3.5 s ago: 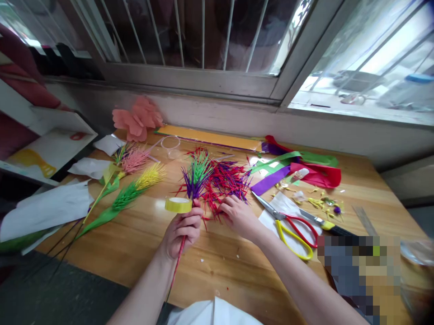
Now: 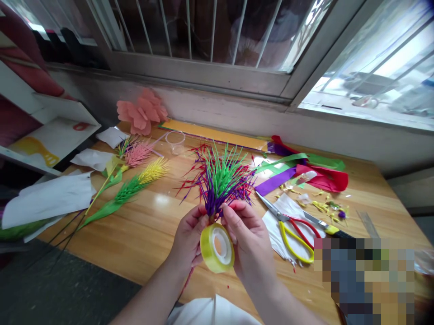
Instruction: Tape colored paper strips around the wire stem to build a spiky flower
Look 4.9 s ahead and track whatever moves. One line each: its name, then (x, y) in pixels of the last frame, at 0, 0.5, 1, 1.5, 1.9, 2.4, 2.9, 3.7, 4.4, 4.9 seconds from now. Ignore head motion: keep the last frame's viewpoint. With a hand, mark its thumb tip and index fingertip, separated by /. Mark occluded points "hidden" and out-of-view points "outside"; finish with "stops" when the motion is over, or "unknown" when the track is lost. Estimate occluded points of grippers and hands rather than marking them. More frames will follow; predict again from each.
roll of yellowish clear tape: (217, 248) (218, 246) (219, 243) (220, 240) (222, 248) (226, 250) (219, 236) (225, 238) (231, 240) (235, 243)
right hand: (226, 207)/(229, 207) (217, 207)/(220, 207) (215, 209)/(218, 207) (221, 208)/(224, 206) (227, 210)/(232, 213) (226, 208)/(231, 212) (215, 248)/(228, 215) (221, 247)/(233, 235) (228, 243)/(239, 218) (232, 211)/(227, 216)

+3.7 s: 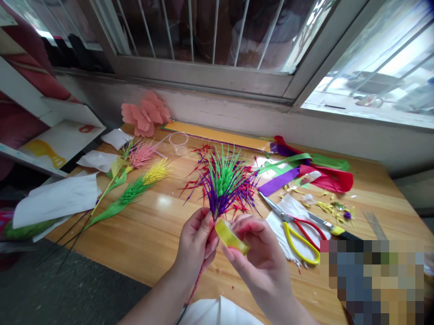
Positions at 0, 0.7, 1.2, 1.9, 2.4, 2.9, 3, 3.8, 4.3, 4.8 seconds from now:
green and purple spiky paper flower on wire stem: (219, 194) (215, 194) (225, 196) (234, 200) (241, 201) (240, 201) (239, 201) (222, 188) (219, 184) (221, 182)
roll of yellowish clear tape: (231, 237) (237, 239) (240, 243) (253, 243) (259, 250) (261, 251) (261, 251) (258, 240) (254, 241) (250, 236)
left hand: (214, 213)/(213, 220) (214, 218)/(208, 220) (221, 223)/(210, 217) (228, 224)/(217, 221) (231, 228)/(223, 216) (232, 226)/(224, 216) (232, 227)/(224, 215) (225, 216)/(214, 210) (215, 211)/(212, 209) (215, 207)/(214, 214)
right hand: (227, 247)/(239, 235) (234, 242)/(244, 218) (237, 211)/(232, 216) (243, 210)/(238, 211) (241, 220)/(229, 215) (244, 224)/(234, 216) (244, 224)/(234, 216) (250, 238)/(256, 199) (238, 256)/(267, 209) (236, 252)/(262, 220)

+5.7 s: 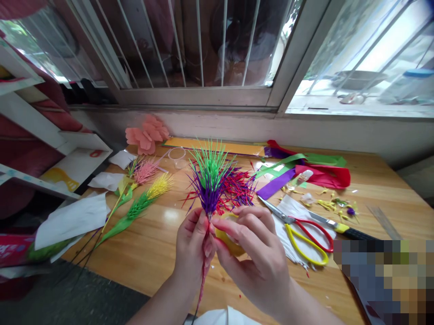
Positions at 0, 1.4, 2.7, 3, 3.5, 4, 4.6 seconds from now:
green and purple spiky paper flower on wire stem: (210, 190) (220, 197) (216, 190) stops
roll of yellowish clear tape: (231, 235) (237, 229) (240, 229) (242, 233) (239, 226) (238, 222) (233, 221)
left hand: (207, 214)/(208, 220) (218, 220)/(211, 221) (215, 211)/(210, 211) (212, 210)/(211, 221) (208, 210)/(213, 228) (211, 212)/(210, 216) (213, 213)/(209, 217)
right hand: (220, 236)/(213, 227) (224, 214)/(221, 218) (227, 212)/(226, 207) (231, 237)/(245, 213) (228, 230)/(243, 225) (229, 230)/(242, 224) (223, 230)/(231, 218)

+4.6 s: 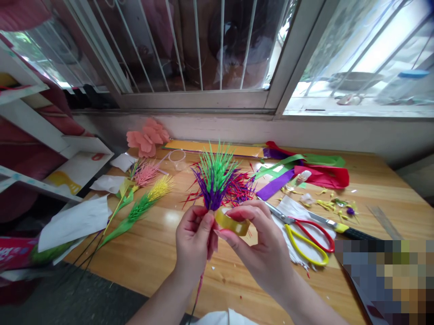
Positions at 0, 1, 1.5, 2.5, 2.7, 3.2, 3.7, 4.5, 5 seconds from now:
roll of yellowish clear tape: (231, 221) (231, 225) (235, 232) (226, 202) (216, 205) (220, 209) (213, 207) (209, 212) (201, 208)
left hand: (212, 213)/(209, 217) (211, 216)/(211, 215) (214, 208)/(212, 219) (214, 194)/(212, 199) (209, 194)/(210, 205) (210, 198)/(211, 199) (206, 194)/(208, 201) unknown
right hand: (222, 230)/(229, 218) (229, 225)/(227, 221) (227, 237)/(229, 228) (224, 205)/(226, 199) (217, 205)/(218, 201) (226, 206)/(223, 204) (216, 210)/(216, 202) (205, 222)/(204, 211) (226, 201)/(224, 190)

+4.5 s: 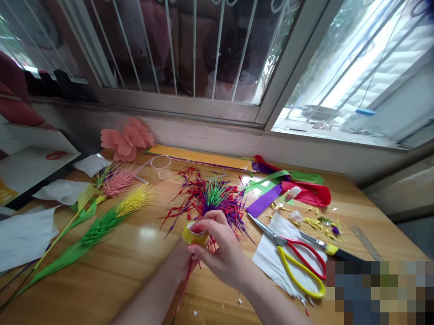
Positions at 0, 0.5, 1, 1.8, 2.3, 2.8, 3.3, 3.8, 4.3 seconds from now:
green and purple spiky paper flower on wire stem: (200, 201) (203, 202) (199, 199) (197, 198) (194, 198) (192, 198) (191, 197) (194, 198) (199, 201)
roll of yellowish clear tape: (195, 235) (185, 227) (198, 230) (199, 231) (191, 231) (180, 222) (173, 216) (175, 216) (181, 220)
thin purple twisted paper strip: hidden hidden hidden hidden hidden hidden (232, 216) (239, 211) (210, 210)
right hand: (189, 248)/(190, 233) (219, 220)/(217, 205) (203, 242)/(195, 230) (207, 241)/(200, 232) (198, 247)/(184, 232) (211, 231)/(201, 222) (232, 219)/(229, 217) (233, 216)/(231, 214) (208, 212)/(211, 215)

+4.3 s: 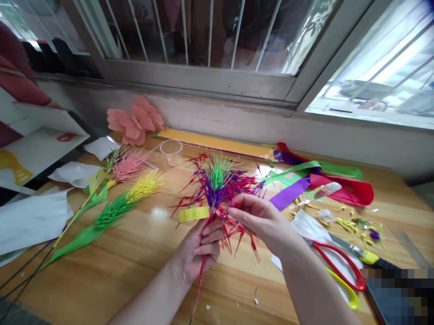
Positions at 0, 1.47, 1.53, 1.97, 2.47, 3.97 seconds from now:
roll of yellowish clear tape: (194, 214) (195, 212) (197, 214) (212, 227) (212, 234) (221, 239)
thin purple twisted paper strip: (231, 207) (219, 199) (220, 199) (220, 199) hidden hidden
left hand: (212, 215)/(209, 219) (212, 214)/(210, 226) (213, 214)/(209, 231) (219, 214)/(216, 226) (217, 218)/(214, 225) (209, 211)/(208, 221)
right hand: (228, 210)/(230, 213) (214, 203)/(221, 192) (214, 204)/(221, 192) (213, 206)/(224, 191) (213, 255)/(210, 230) (226, 251)/(216, 241)

